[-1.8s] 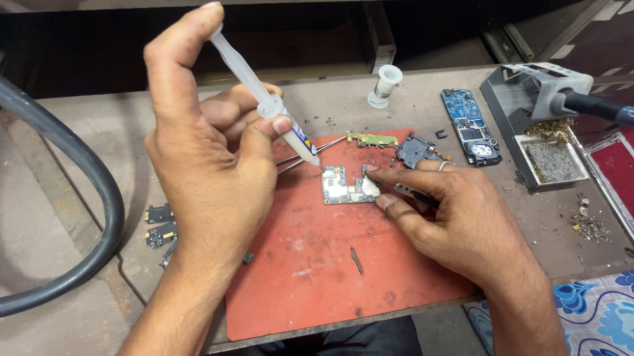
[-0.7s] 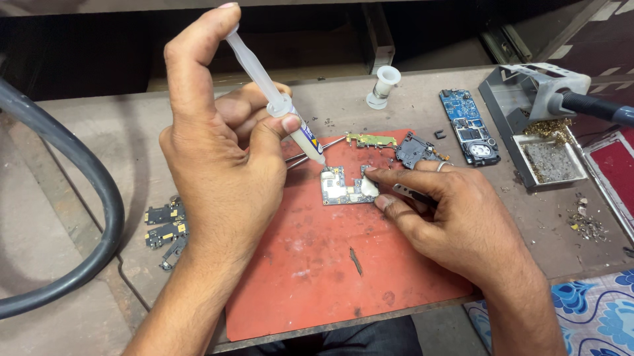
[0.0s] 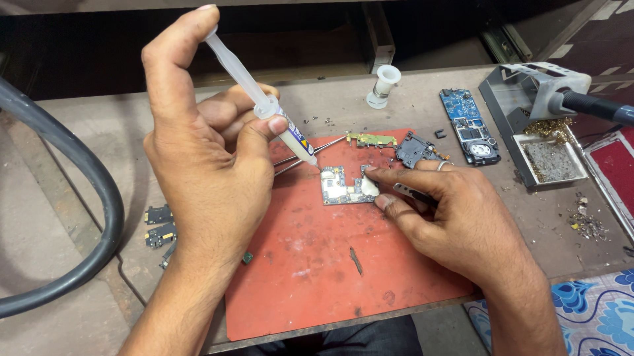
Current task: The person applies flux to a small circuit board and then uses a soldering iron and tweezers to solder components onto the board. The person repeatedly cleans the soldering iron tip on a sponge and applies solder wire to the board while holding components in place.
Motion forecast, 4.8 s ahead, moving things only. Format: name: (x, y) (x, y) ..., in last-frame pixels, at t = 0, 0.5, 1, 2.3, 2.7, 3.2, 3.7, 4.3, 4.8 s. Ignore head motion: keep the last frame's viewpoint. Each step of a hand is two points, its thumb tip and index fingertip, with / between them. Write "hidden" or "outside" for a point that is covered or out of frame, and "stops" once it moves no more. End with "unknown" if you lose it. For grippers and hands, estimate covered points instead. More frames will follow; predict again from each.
flux syringe: (270, 111) (272, 118) (275, 125) (368, 110) (339, 120) stops
black tweezers: (416, 194) (416, 194) (416, 194) (444, 145) (429, 143) (438, 127) (468, 80) (506, 33) (532, 65)
blue soldering iron: (609, 110) (609, 110) (609, 110) (609, 110) (609, 110) (609, 110) (609, 110) (609, 110) (626, 121)
left hand: (246, 123)/(205, 34) (254, 124)/(207, 39) (264, 134)/(206, 42) (352, 114)/(382, 91) (367, 107)/(392, 83) (443, 118)/(450, 127) (494, 84)/(484, 96) (488, 63)/(512, 44) (530, 84)/(531, 59)
right hand: (383, 201)/(372, 168) (379, 201)/(374, 169) (384, 202)/(374, 169) (442, 168)/(440, 128) (438, 165)/(451, 148) (444, 167)/(451, 148) (560, 158)/(575, 160) (612, 149)/(626, 144) (609, 108)/(632, 85)

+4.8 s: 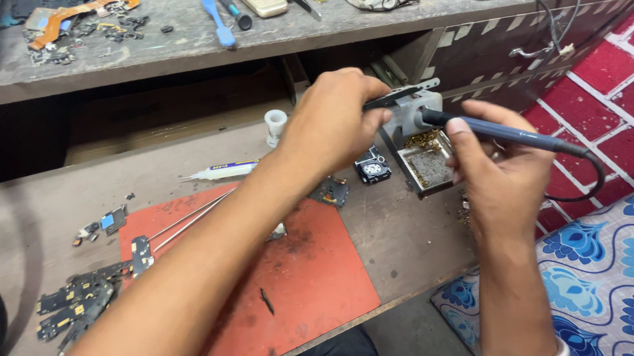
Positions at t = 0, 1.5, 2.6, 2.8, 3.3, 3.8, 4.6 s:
black tweezers: (388, 98) (411, 100) (411, 100) (412, 98) (412, 96) (285, 80) (296, 151)
blue soldering iron: (480, 128) (506, 171) (506, 166) (494, 169) (531, 190) (516, 193) (456, 192)
white solder wire spool: (275, 129) (275, 129) (275, 129) (275, 129) (275, 129) (275, 129) (316, 174)
left hand: (389, 113)/(388, 92) (415, 113)/(408, 98) (414, 114)/(408, 99) (415, 112)/(408, 95) (416, 109)/(412, 96) (293, 91)/(286, 86) (311, 177)/(311, 157)
right hand: (453, 124)/(467, 102) (487, 141)/(471, 138) (494, 141)/(465, 142) (476, 147)/(450, 149) (539, 169)/(503, 162) (527, 183)/(497, 169) (449, 175)/(427, 148)

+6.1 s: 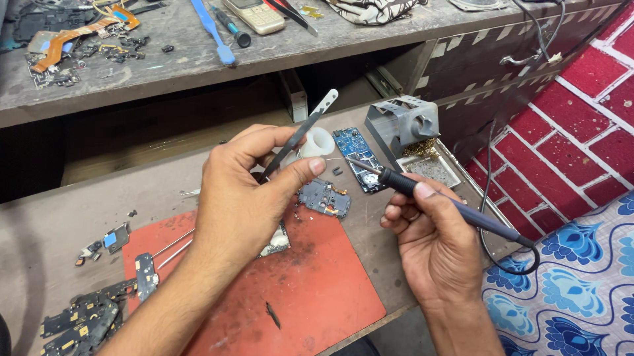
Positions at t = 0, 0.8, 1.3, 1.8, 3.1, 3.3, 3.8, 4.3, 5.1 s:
black tweezers: (294, 140) (300, 158) stops

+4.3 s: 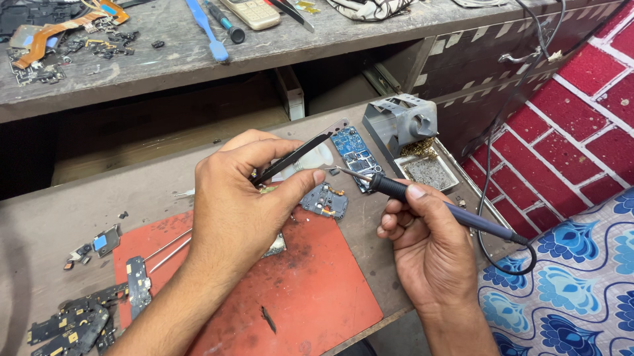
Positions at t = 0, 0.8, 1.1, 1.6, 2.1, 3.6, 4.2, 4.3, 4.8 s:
black tweezers: (290, 159) (290, 159) (288, 159) (287, 159) (289, 160) (286, 158) (288, 160) (288, 160) (278, 122)
white solder wire spool: (310, 159) (309, 159) (308, 159) (307, 159) (309, 160) (307, 158) (308, 159) (308, 160) (289, 135)
left hand: (318, 176)/(309, 153) (317, 175)/(308, 154) (316, 175)/(307, 152) (316, 175)/(306, 153) (317, 175)/(308, 153) (315, 174)/(302, 150) (317, 175)/(305, 153) (316, 175)/(304, 151) (291, 142)/(282, 131)

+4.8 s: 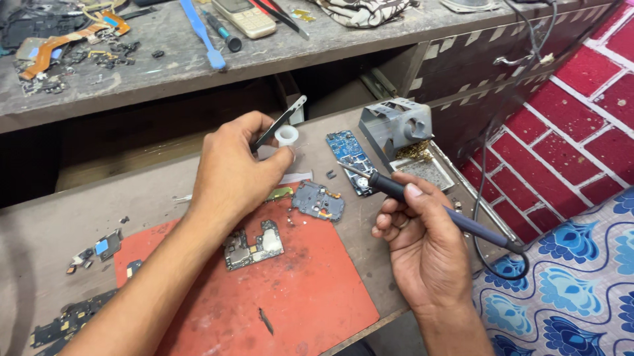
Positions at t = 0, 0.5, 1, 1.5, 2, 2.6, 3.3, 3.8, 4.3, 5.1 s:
black tweezers: (274, 128) (268, 78) (405, 108) (397, 107) (396, 105) (398, 104) (305, 82) (154, 210) (182, 232) (184, 230)
blue soldering iron: (436, 208) (463, 206) (508, 184) (487, 160) (481, 161) (487, 162) (480, 217) (390, 229) (367, 229) (362, 240)
left hand: (287, 147)/(278, 136) (312, 138)/(274, 78) (404, 120)/(396, 106) (398, 121)/(388, 108) (398, 121)/(388, 108) (396, 119)/(387, 108) (296, 102)/(291, 91) (177, 229)/(178, 212) (204, 248)/(195, 236) (204, 250)/(197, 236)
right hand: (416, 191)/(397, 177) (446, 192)/(430, 173) (458, 163)/(456, 156) (435, 150)/(436, 141) (440, 150)/(436, 146) (440, 148)/(438, 144) (475, 200)/(437, 192) (332, 234)/(327, 217) (302, 245)/(301, 232) (294, 256)/(296, 244)

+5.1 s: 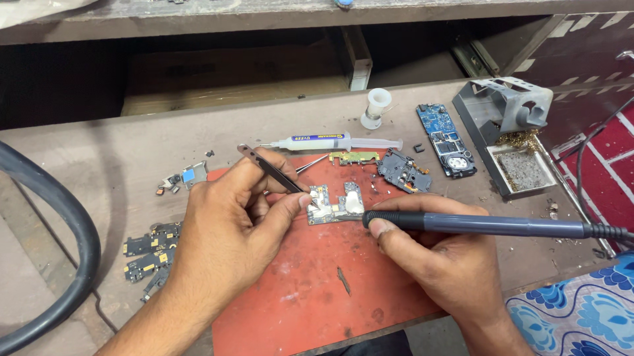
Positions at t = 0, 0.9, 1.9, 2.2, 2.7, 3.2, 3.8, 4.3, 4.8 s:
blue soldering iron: (461, 223) (449, 230) (448, 235) (447, 236) (448, 236) (460, 252) (449, 257) stops
right hand: (379, 225)/(379, 213) (369, 231)/(367, 215) (366, 232)/(366, 220) (363, 233)/(365, 221) (366, 233)/(367, 222) (378, 237)/(371, 218) (363, 241)/(366, 227) stops

